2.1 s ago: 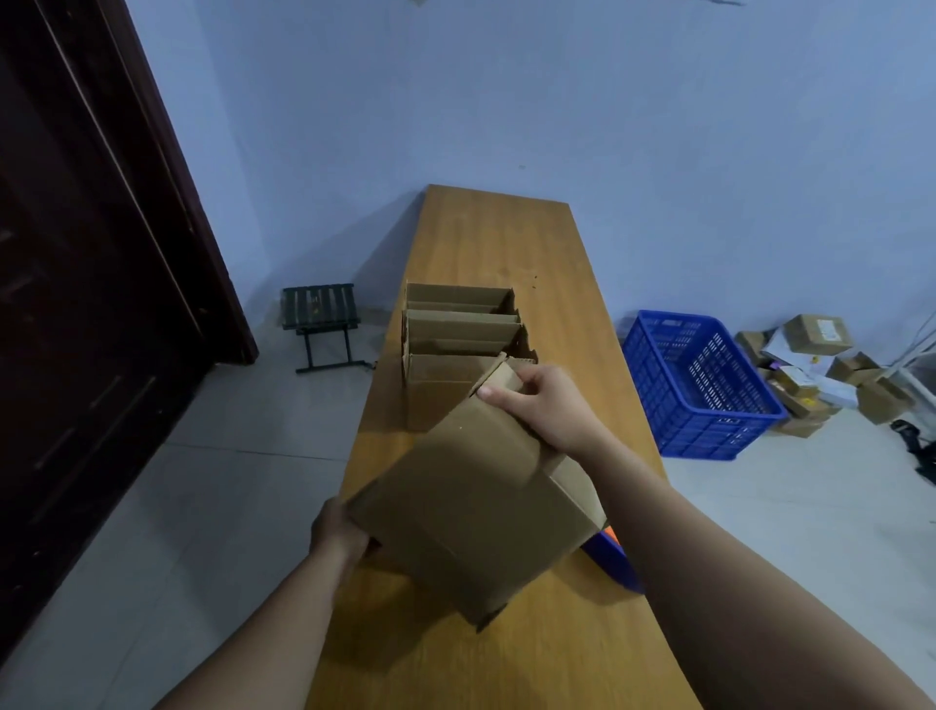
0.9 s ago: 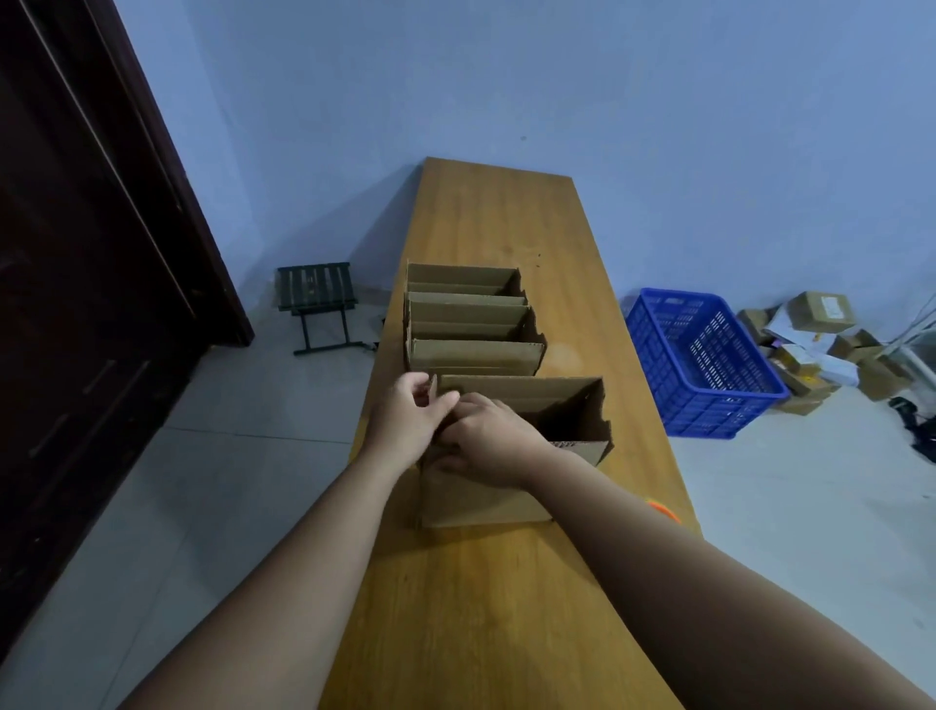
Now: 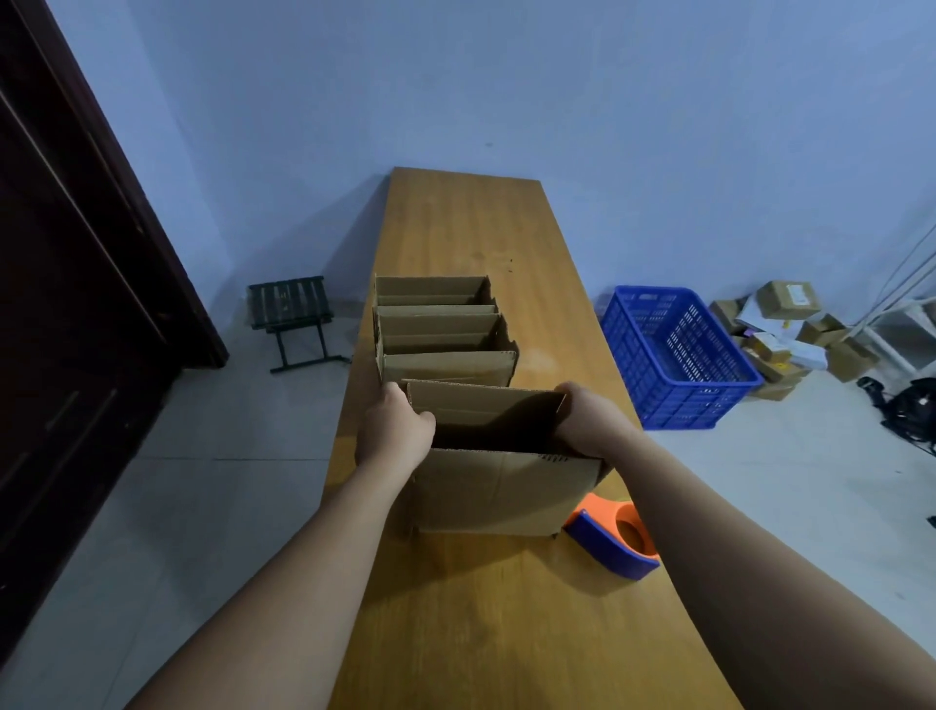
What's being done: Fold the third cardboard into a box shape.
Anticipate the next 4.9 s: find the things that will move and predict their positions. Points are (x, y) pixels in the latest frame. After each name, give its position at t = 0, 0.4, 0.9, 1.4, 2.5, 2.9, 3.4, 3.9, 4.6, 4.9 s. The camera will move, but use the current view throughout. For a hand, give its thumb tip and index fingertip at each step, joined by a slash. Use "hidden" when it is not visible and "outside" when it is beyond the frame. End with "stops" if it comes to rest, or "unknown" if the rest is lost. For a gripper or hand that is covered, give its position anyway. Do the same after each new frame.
brown cardboard box: (494, 457) (482, 459) (462, 452) (458, 457) (459, 477) (460, 488) (462, 492) (488, 468) (490, 498) (487, 519)
left hand: (416, 411)/(404, 398) (463, 460)/(441, 404) (441, 416)/(424, 400) (441, 446)/(437, 428) (423, 453)/(400, 421) (391, 450)/(361, 418) (388, 459)/(380, 412) (403, 449)/(374, 416) (396, 483)/(411, 511) (421, 626)/(416, 575)
right hand: (562, 422)/(559, 383) (536, 381)/(548, 411) (526, 407)/(518, 411) (506, 410)/(515, 417) (516, 464)/(514, 431) (523, 493)/(526, 469) (562, 432)/(550, 473) (559, 459)/(534, 474) (544, 511)/(552, 448) (542, 532)/(547, 444)

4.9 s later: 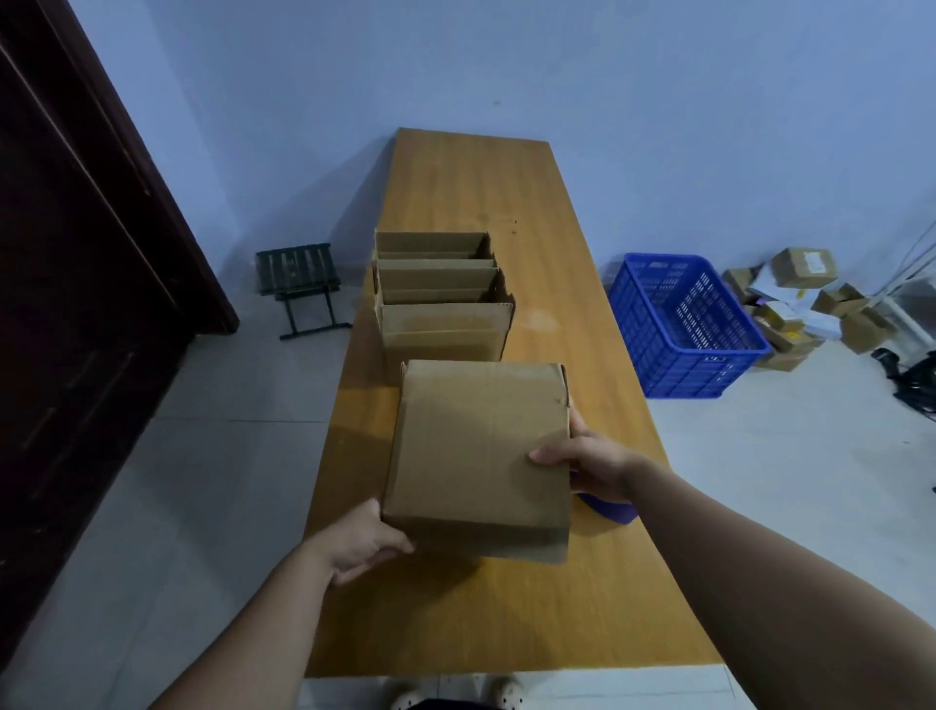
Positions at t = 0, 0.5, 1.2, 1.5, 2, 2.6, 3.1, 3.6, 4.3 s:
brown cardboard box: (478, 458) (466, 467) (443, 455) (448, 455) (456, 449) (469, 449) (473, 448) (484, 449) (483, 465)
left hand: (415, 552)/(412, 511) (377, 549)/(385, 492) (364, 501)/(371, 488) (355, 471)/(356, 462) (362, 400)/(362, 421) (409, 461)/(373, 383) (442, 465)/(398, 412) (475, 456)/(448, 406) (454, 456)/(396, 387)
right hand: (529, 466)/(539, 389) (513, 510)/(523, 443) (497, 502)/(503, 447) (567, 394)/(513, 444) (527, 452)/(528, 427) (516, 394)/(523, 381) (512, 383)/(543, 355) (535, 404)/(536, 379) (548, 394)/(536, 406)

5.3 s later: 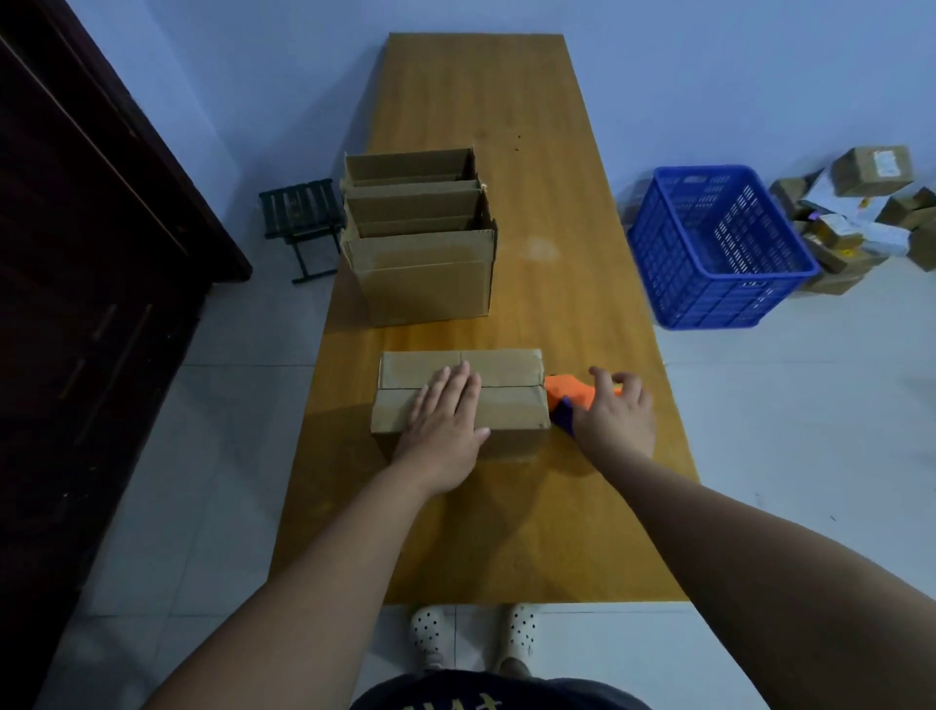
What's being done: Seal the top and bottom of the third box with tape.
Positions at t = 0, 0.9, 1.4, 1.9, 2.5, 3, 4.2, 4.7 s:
orange and blue tape dispenser: (588, 405) (599, 404) (604, 299) (464, 347) (449, 357) (435, 340) (435, 353) (425, 337)
left hand: (487, 418)/(475, 361) (485, 418)/(473, 362) (489, 419)/(476, 365) (462, 408)/(469, 377) (406, 330)/(429, 338) (398, 325)/(413, 328) (404, 345)/(416, 346) (398, 365)/(407, 354)
right hand: (576, 397)/(596, 363) (574, 424)/(588, 381) (568, 334)/(590, 286) (480, 389)/(472, 309) (475, 389)/(457, 349) (466, 378)/(441, 338) (462, 379)/(441, 341) (472, 328)/(455, 303)

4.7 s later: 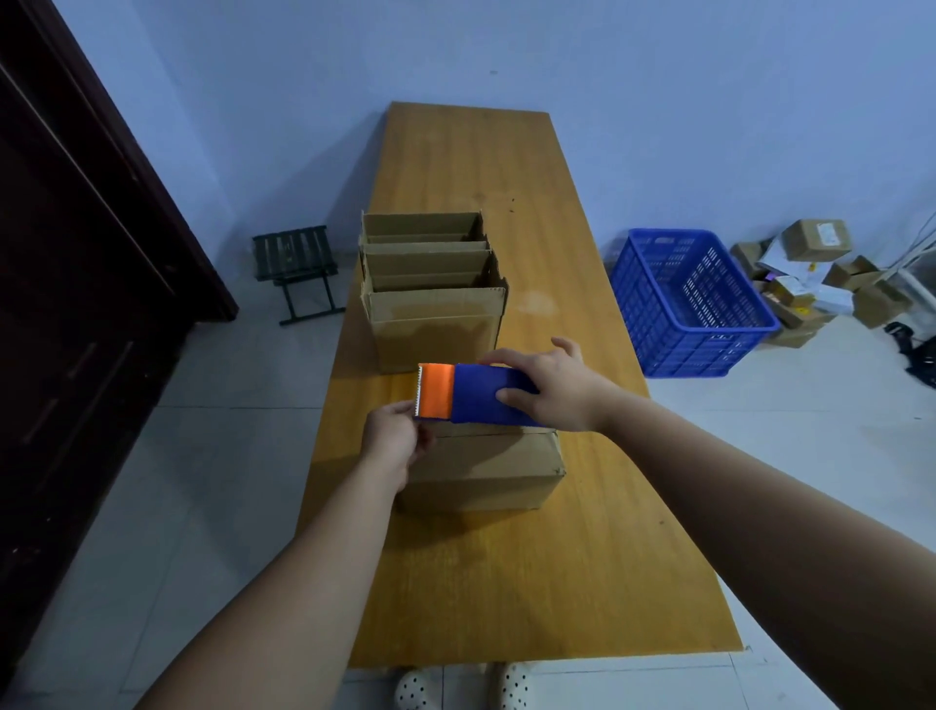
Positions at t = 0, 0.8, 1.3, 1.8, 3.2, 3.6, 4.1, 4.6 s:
orange and blue tape dispenser: (483, 395) (514, 369) (492, 389) (465, 396) (470, 409) stops
left hand: (416, 414)/(424, 403) (420, 406)/(428, 404) (389, 418)/(400, 419) (379, 437)/(379, 437) (388, 450)/(393, 464) (374, 485)/(375, 480) (405, 450)/(382, 418) (417, 433)/(392, 403)
right hand: (496, 382)/(479, 357) (511, 395)/(523, 365) (495, 419)/(499, 382) (477, 417)/(487, 382) (482, 431)/(488, 397) (481, 432)/(488, 399) (478, 432)/(488, 396) (472, 428)/(490, 402)

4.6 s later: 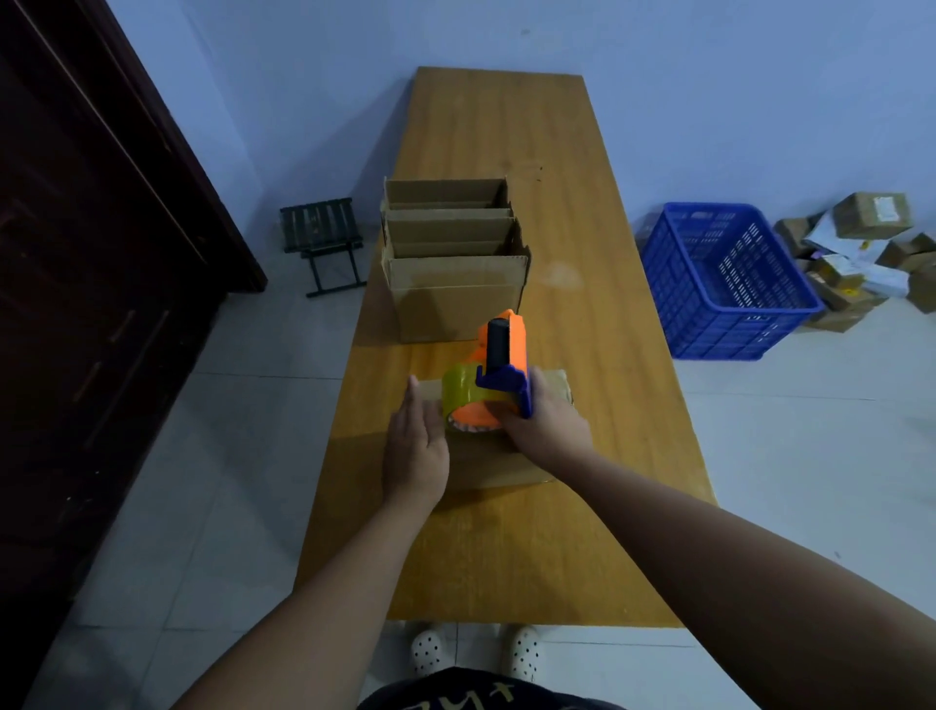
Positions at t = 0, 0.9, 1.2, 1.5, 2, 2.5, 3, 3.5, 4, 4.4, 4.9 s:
orange and blue tape dispenser: (493, 375) (483, 372) (495, 369) (513, 375) (536, 369) (550, 379) (581, 367) (587, 370) (605, 385) (611, 394) (653, 395)
left hand: (433, 398)/(410, 369) (483, 450)/(426, 369) (481, 447)/(434, 368) stops
right hand: (488, 396)/(508, 371) (485, 390)/(499, 337) (503, 387)/(503, 333) (521, 390)/(514, 327) (544, 384)/(545, 343) (557, 390)/(553, 330) (585, 385)/(585, 335) (596, 383)/(591, 337) (619, 389)/(611, 342) (622, 401)/(619, 354) (661, 406)/(660, 360)

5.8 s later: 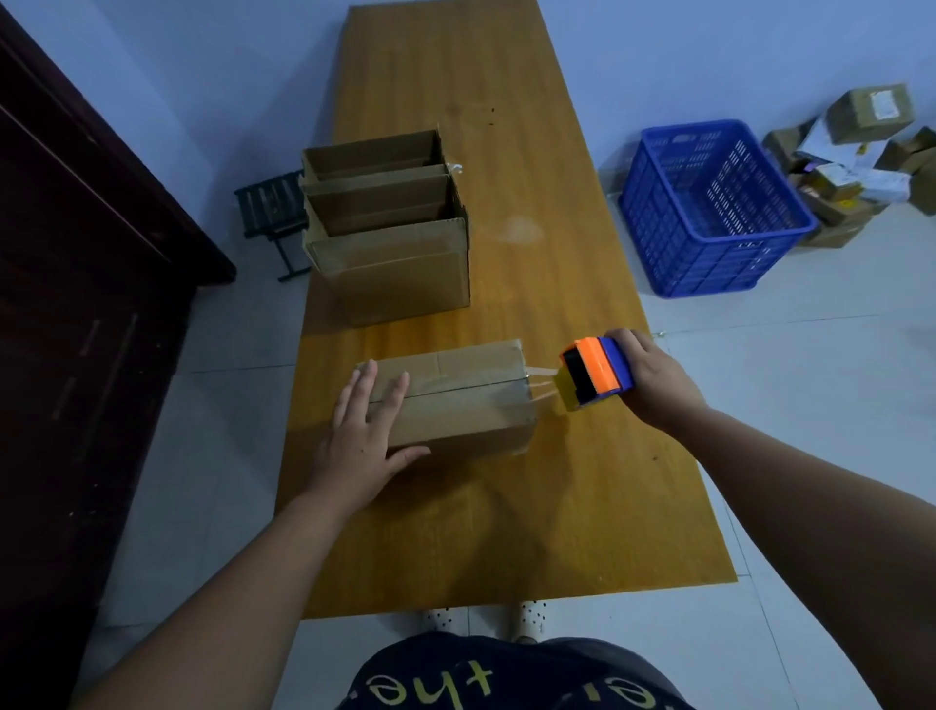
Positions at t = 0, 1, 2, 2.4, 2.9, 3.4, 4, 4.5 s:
brown cardboard box: (442, 405) (445, 401) (387, 398) stops
orange and blue tape dispenser: (597, 370) (592, 369) (552, 363) (566, 379) (560, 387) (533, 379) (554, 380) (549, 377)
left hand: (429, 442)/(390, 360) (484, 428)/(458, 353) (441, 363)/(413, 321) (443, 363)/(411, 321) (443, 363)/(411, 322) (445, 364)/(411, 322) (452, 366)/(414, 325) (459, 370)/(414, 325)
right hand: (601, 384)/(602, 336) (600, 385)/(602, 337) (571, 370)/(563, 327) (578, 397)/(583, 363) (576, 407)/(582, 367) (524, 413)/(525, 326) (507, 381)/(515, 360) (488, 389)/(533, 377)

